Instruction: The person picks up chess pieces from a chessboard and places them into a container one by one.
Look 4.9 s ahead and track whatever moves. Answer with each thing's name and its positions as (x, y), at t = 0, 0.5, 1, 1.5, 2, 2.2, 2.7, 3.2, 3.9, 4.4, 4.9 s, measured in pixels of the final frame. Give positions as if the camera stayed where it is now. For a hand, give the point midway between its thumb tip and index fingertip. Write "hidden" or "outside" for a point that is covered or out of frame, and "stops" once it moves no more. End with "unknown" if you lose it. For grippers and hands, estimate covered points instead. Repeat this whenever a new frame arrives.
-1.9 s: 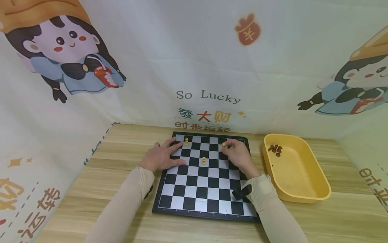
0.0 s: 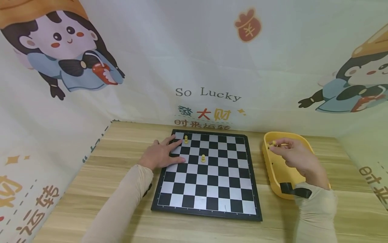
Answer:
small yellow chess piece: (273, 144) (284, 148) (283, 150) (282, 153) (282, 155) (282, 155) (282, 164) stops
right hand: (260, 145) (272, 147) (271, 150) (268, 154) (268, 155) (268, 155) (268, 155) (266, 149) (246, 147) (232, 148) (219, 153)

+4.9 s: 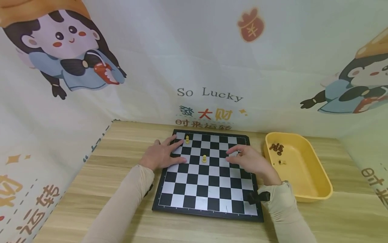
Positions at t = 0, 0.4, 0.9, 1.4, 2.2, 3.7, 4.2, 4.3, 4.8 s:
yellow chess piece: (204, 159) (204, 159) (204, 159) (204, 159) (205, 156) (239, 142) (256, 140) (259, 140) (277, 141)
right hand: (220, 153) (210, 154) (199, 156) (198, 157) (198, 157) (230, 143) (245, 142) (248, 142) (264, 143)

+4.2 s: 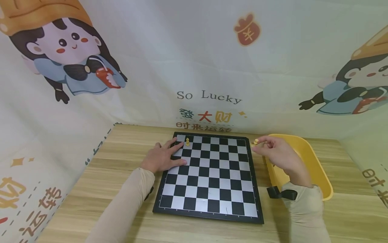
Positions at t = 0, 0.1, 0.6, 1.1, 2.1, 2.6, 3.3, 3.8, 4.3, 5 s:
yellow chess piece: (255, 142) (259, 142) (276, 142) (282, 148) (283, 153) (282, 155) (282, 156) (279, 160) stops
right hand: (245, 144) (247, 144) (263, 144) (269, 149) (270, 154) (268, 155) (269, 157) (267, 161) stops

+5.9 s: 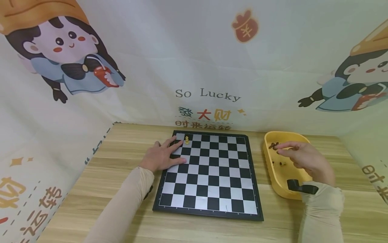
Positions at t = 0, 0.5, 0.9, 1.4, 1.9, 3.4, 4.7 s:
right hand: (266, 148) (257, 146) (242, 147) (222, 145) (206, 147) (185, 138) (183, 140)

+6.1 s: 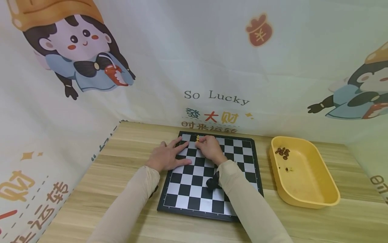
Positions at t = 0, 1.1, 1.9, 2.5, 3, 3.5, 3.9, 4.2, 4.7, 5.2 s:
yellow chess piece: (198, 140) (209, 140) (215, 146) (224, 154) (239, 149) (251, 146) (267, 150) (276, 151) (284, 153) (284, 152)
right hand: (192, 141) (203, 141) (209, 149) (218, 156) (231, 150) (242, 149) (256, 152) (265, 154) (273, 155) (273, 155)

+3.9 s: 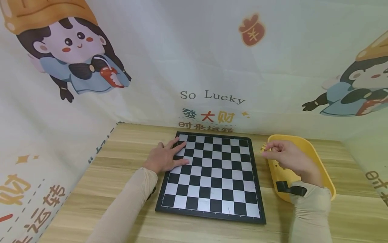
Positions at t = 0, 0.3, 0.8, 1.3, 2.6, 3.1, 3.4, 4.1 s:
yellow chess piece: (264, 148) (272, 149) (281, 151) (281, 150) (278, 159) (278, 164) stops
right hand: (253, 151) (262, 153) (269, 153) (270, 153) (268, 159) (268, 158) (270, 155) (264, 145)

